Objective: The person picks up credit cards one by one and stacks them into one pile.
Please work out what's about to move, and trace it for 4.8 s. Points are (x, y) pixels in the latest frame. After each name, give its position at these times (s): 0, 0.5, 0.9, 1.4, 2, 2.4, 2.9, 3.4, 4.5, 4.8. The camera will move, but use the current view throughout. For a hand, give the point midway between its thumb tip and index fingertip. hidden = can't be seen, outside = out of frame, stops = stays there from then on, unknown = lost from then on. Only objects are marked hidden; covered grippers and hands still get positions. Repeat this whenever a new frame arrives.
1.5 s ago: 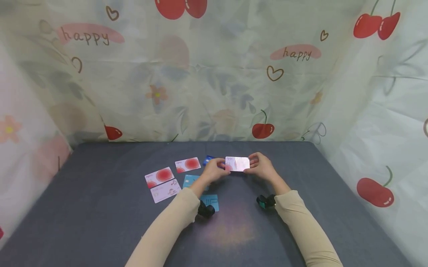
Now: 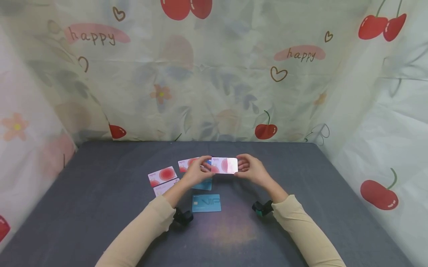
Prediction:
white card with red circles: (224, 165) (218, 168) (213, 171) (208, 176) (206, 180) (206, 182) (205, 187) (205, 192) (206, 200) (206, 202)
left hand: (213, 164) (206, 167) (202, 169) (197, 175) (194, 179) (194, 181) (194, 186) (194, 190) (195, 198) (194, 200)
right hand: (235, 165) (229, 168) (225, 171) (220, 175) (217, 178) (217, 181) (217, 185) (217, 190) (217, 197) (217, 199)

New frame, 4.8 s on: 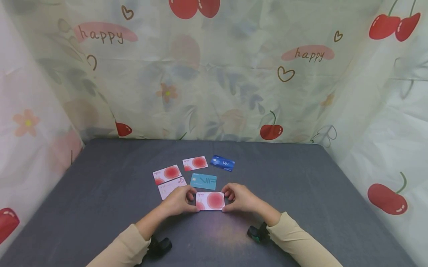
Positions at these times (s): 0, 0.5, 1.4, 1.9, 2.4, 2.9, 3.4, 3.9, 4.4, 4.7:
left hand: (199, 199) (199, 201) (199, 201) (200, 200) (199, 200) (197, 196) (193, 185) (194, 176) stops
right hand: (221, 198) (221, 199) (222, 199) (222, 199) (221, 198) (221, 194) (220, 185) (217, 180) stops

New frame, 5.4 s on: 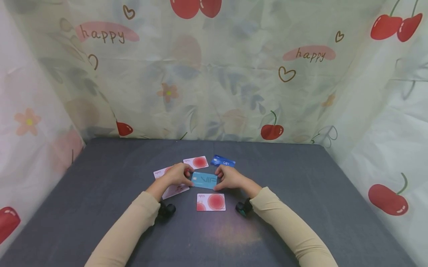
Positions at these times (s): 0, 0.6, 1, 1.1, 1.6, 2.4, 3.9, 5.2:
teal VIP card: (204, 180) (204, 178) (206, 174) (206, 174) (208, 172) (209, 174) (209, 181) (211, 190)
left hand: (194, 177) (195, 176) (196, 173) (197, 173) (197, 171) (197, 173) (198, 180) (199, 189)
right hand: (215, 180) (215, 177) (217, 173) (217, 172) (219, 171) (220, 173) (221, 179) (222, 187)

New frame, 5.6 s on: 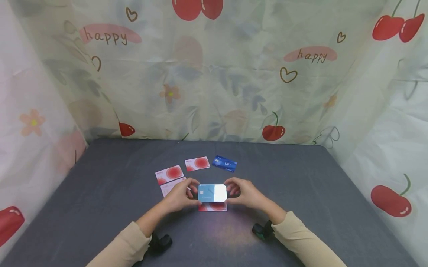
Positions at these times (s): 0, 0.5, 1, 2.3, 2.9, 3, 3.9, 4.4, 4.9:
teal VIP card: (212, 193) (213, 197) (213, 199) (212, 202) stops
left hand: (200, 192) (201, 195) (201, 197) (201, 200) (202, 201) (202, 201) (202, 200) (201, 195) (199, 185)

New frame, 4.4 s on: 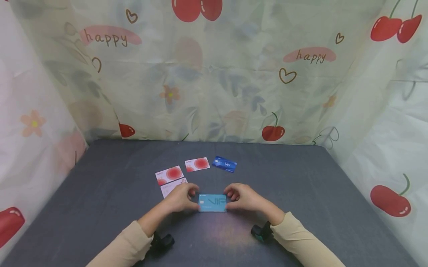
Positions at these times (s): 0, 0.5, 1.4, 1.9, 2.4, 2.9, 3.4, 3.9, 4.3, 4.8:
left hand: (200, 196) (199, 185) (203, 167) (209, 162) (215, 160) stops
right hand: (224, 197) (227, 189) (234, 174) (235, 169) (235, 167) stops

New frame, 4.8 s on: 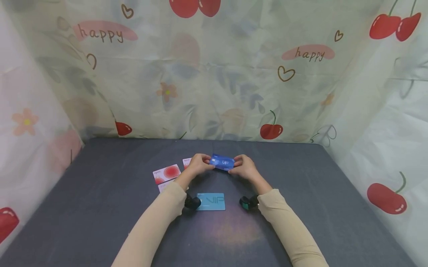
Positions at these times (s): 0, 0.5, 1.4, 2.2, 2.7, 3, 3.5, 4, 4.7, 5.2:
dark blue VIP card: (221, 162) (221, 163) (219, 166) (216, 169) (214, 170) (213, 172) (212, 174) (210, 176) (209, 183) (209, 188)
left hand: (213, 161) (212, 162) (209, 163) (206, 166) (204, 168) (203, 170) (201, 172) (200, 175) (198, 181) (198, 186)
right hand: (231, 164) (231, 165) (229, 166) (227, 168) (225, 170) (224, 171) (223, 173) (222, 176) (221, 182) (221, 186)

